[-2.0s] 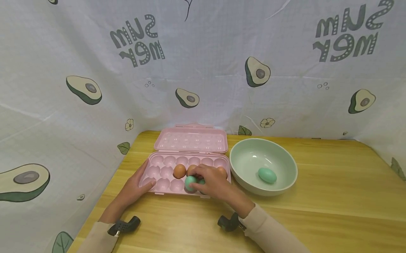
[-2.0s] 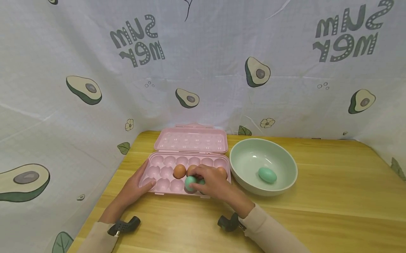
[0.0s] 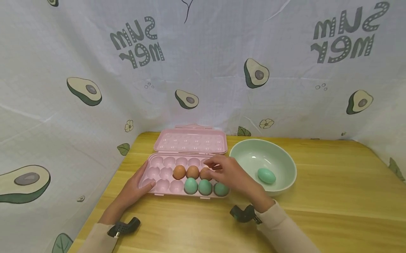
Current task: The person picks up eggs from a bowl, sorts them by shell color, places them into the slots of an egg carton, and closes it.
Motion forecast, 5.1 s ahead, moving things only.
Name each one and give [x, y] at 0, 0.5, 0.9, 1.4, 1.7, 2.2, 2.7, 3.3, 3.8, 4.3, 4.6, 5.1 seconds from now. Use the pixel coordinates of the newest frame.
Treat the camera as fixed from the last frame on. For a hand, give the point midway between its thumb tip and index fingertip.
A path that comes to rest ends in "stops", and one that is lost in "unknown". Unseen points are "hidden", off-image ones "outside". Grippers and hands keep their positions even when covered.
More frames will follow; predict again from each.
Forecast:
right hand: [212, 169] [229, 158] [240, 154] [251, 154] [257, 155] [268, 160] [271, 165] [270, 170] [270, 172] [270, 175] stops

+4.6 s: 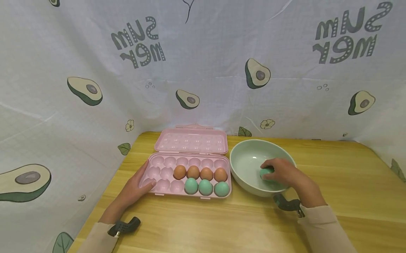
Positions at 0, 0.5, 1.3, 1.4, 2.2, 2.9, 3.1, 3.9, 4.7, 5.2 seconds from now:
mint green egg: [268, 174] [268, 174] [267, 172] [267, 172] [263, 167] [259, 164] [258, 164] [248, 161] [227, 164] [208, 168]
right hand: [271, 176] [271, 176] [270, 173] [270, 172] [268, 167] [264, 162] [263, 162] [253, 161] [231, 164] [212, 167]

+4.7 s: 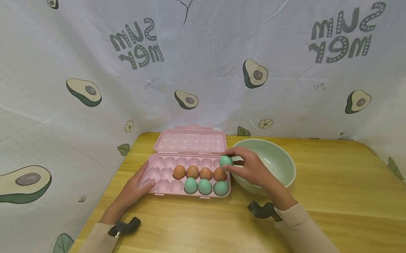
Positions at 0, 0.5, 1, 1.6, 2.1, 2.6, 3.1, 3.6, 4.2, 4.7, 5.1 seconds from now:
mint green egg: [226, 163] [207, 167] [193, 167] [183, 168] [179, 170] [177, 173] [176, 177] [176, 181] [177, 183] stops
right hand: [230, 163] [211, 167] [198, 166] [188, 167] [183, 168] [180, 172] [180, 177] [180, 181] stops

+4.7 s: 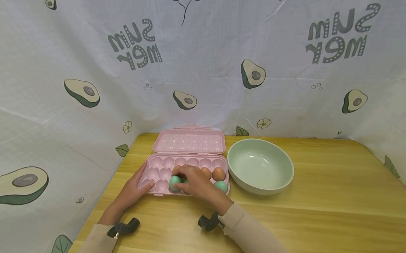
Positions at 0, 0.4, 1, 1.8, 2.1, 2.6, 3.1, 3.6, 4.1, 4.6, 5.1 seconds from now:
right hand: [179, 183] [180, 182] [181, 180] [191, 168] [199, 155] [216, 133] [226, 119] [236, 122] [236, 124] [231, 124] [234, 119]

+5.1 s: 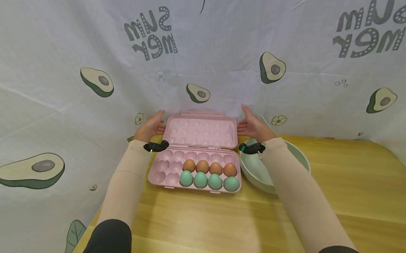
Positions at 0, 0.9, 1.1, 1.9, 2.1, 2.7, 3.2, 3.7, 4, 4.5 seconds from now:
pink plastic egg carton: [199, 153] [199, 149] [199, 149] [197, 156] [197, 158] [195, 165] [194, 167] stops
left hand: [170, 117] [166, 108] [165, 108] [158, 119] [158, 124] [170, 159] [176, 180] [177, 185] [179, 186] [183, 186]
right hand: [249, 115] [253, 106] [253, 105] [248, 121] [246, 128] [227, 167] [223, 183] [222, 187] stops

